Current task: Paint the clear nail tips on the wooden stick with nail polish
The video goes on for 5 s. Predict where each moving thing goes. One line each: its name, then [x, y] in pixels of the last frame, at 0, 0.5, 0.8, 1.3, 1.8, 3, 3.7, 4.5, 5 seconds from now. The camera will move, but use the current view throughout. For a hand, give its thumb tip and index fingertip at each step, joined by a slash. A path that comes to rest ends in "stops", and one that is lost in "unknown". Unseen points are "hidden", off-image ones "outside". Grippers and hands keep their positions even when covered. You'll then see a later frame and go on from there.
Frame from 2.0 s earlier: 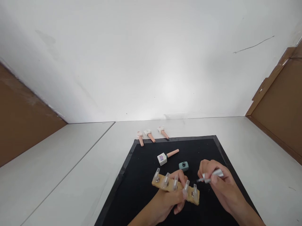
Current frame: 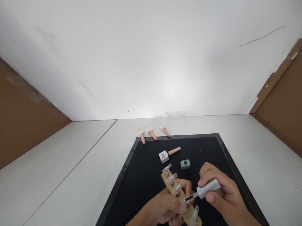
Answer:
silver nail polish brush cap: [205, 190] [203, 192] [204, 191] [204, 190] [205, 190] [213, 177] [212, 190] [213, 187] [212, 187]
left hand: [187, 210]/[184, 200] [187, 209]/[187, 197] [186, 209]/[186, 198] [183, 211]/[181, 198] [182, 211]/[179, 200] [187, 217]/[182, 205] [203, 210]/[189, 199] [197, 208]/[190, 205] [198, 209]/[192, 205]
right hand: [209, 196]/[198, 193] [204, 198]/[196, 195] [205, 194]/[196, 193] [205, 195]/[197, 194] [206, 195]/[197, 192] [214, 176]/[206, 176] [201, 186]/[207, 200] [202, 178]/[212, 196] [199, 180]/[210, 198]

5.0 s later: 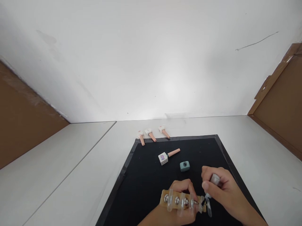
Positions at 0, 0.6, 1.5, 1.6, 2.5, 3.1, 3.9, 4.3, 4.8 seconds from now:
wooden stick with clear nail tips: [183, 202] [182, 202] [180, 195] [180, 194] [179, 198] [174, 191] [170, 187] [170, 187] [171, 192]
silver nail polish brush cap: [212, 186] [213, 184] [209, 187] [209, 187] [211, 183] [208, 165] [197, 169] [201, 164] [195, 162]
left hand: [198, 208]/[192, 205] [198, 207]/[190, 204] [196, 205]/[186, 197] [195, 201]/[186, 197] [193, 207]/[185, 201] [187, 195]/[180, 193] [191, 193]/[183, 185] [190, 194]/[186, 187] [193, 203]/[188, 198]
right hand: [199, 179]/[210, 197] [203, 176]/[211, 193] [208, 188]/[204, 198] [207, 188]/[203, 198] [211, 182]/[204, 192] [208, 163]/[201, 166] [188, 177]/[190, 169] [193, 165]/[192, 162] [190, 162]/[186, 161]

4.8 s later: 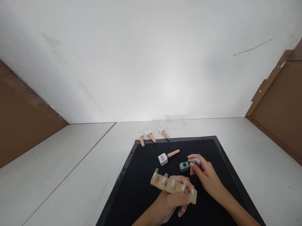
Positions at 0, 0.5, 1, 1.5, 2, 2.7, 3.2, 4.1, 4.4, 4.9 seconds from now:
wooden stick with clear nail tips: [174, 188] [174, 193] [174, 193] [175, 194] [175, 195] [171, 185] [172, 185] [175, 186] [175, 187] [178, 189]
silver nail polish brush cap: [194, 161] [189, 163] [188, 162] [192, 158] [193, 160] [206, 172] [202, 174] [204, 174] [204, 177] [203, 178]
left hand: [193, 196]/[188, 193] [197, 209]/[192, 199] [199, 207]/[191, 200] [199, 210]/[192, 204] [200, 210]/[193, 204] [195, 189]/[187, 188] [196, 190]/[188, 189] [197, 193]/[191, 193] [198, 192]/[192, 193] [197, 192]/[189, 193]
right hand: [190, 162]/[186, 160] [185, 163]/[182, 162] [183, 163]/[180, 162] [189, 158]/[186, 159] [188, 160]/[187, 160] [206, 170]/[198, 176] [200, 172]/[196, 180] [202, 173]/[199, 179] [198, 177]/[205, 184] [194, 177]/[210, 183]

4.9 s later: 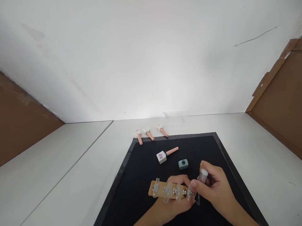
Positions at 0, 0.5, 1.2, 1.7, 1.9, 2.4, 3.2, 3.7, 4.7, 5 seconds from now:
wooden stick with clear nail tips: [173, 191] [172, 190] [171, 192] [169, 192] [169, 190] [167, 188] [170, 190] [171, 192] [174, 193] [174, 195]
silver nail polish brush cap: [202, 179] [205, 181] [203, 180] [207, 168] [208, 163] [206, 170] [201, 174] [201, 171] [201, 177] [202, 174]
left hand: [195, 194]/[186, 196] [197, 195]/[187, 198] [199, 197]/[188, 200] [199, 197]/[189, 196] [198, 194]/[189, 192] [195, 188]/[186, 187] [193, 188]/[188, 192] [193, 192]/[191, 195] [194, 190]/[191, 195] [193, 193]/[190, 198]
right hand: [191, 178]/[211, 184] [193, 179]/[211, 187] [190, 179]/[211, 185] [207, 159]/[200, 170] [209, 157]/[200, 158] [202, 167]/[200, 174] [190, 175]/[198, 180] [194, 172]/[199, 178] [190, 177]/[204, 184] [192, 174]/[207, 182]

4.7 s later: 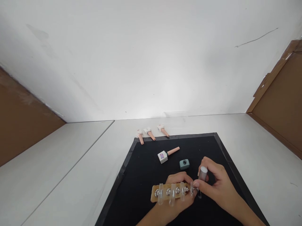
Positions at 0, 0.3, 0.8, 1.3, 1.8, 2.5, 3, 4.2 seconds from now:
wooden stick with clear nail tips: [175, 191] [175, 193] [176, 193] [174, 193] [174, 190] [174, 192] [174, 190] [170, 182]
silver nail polish brush cap: [202, 176] [203, 173] [201, 177] [206, 170] [202, 173] [202, 173] stops
left hand: [195, 188]/[191, 194] [193, 192]/[191, 197] [193, 189]/[191, 195] [195, 194]/[192, 197] [197, 191]/[191, 193] [197, 193]/[192, 195] [196, 191]/[190, 193] [184, 189]/[180, 184]
right hand: [191, 176]/[205, 183] [193, 173]/[207, 181] [192, 179]/[206, 183] [195, 168]/[207, 176] [191, 174]/[205, 180] [191, 175]/[203, 180] [197, 181]/[205, 183] [201, 176]/[195, 174]

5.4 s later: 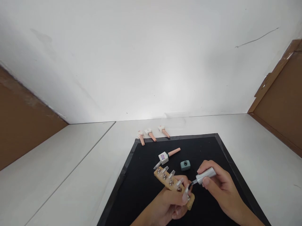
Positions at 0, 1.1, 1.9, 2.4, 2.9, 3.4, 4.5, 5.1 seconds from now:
silver nail polish brush cap: [204, 176] [206, 179] [204, 181] [207, 185] [210, 179] [209, 175] [208, 177] [207, 186]
left hand: [189, 199]/[184, 193] [190, 199]/[186, 193] [198, 203]/[190, 195] [200, 201]/[191, 196] [203, 207]/[193, 200] [202, 207]/[193, 203] [203, 204]/[193, 199] [202, 201]/[193, 198]
right hand: [202, 175]/[197, 176] [206, 179]/[200, 181] [201, 179]/[200, 187] [206, 183]/[203, 188] [207, 176]/[206, 184] [204, 170]/[208, 182] [202, 173]/[207, 184] [204, 184]/[204, 190]

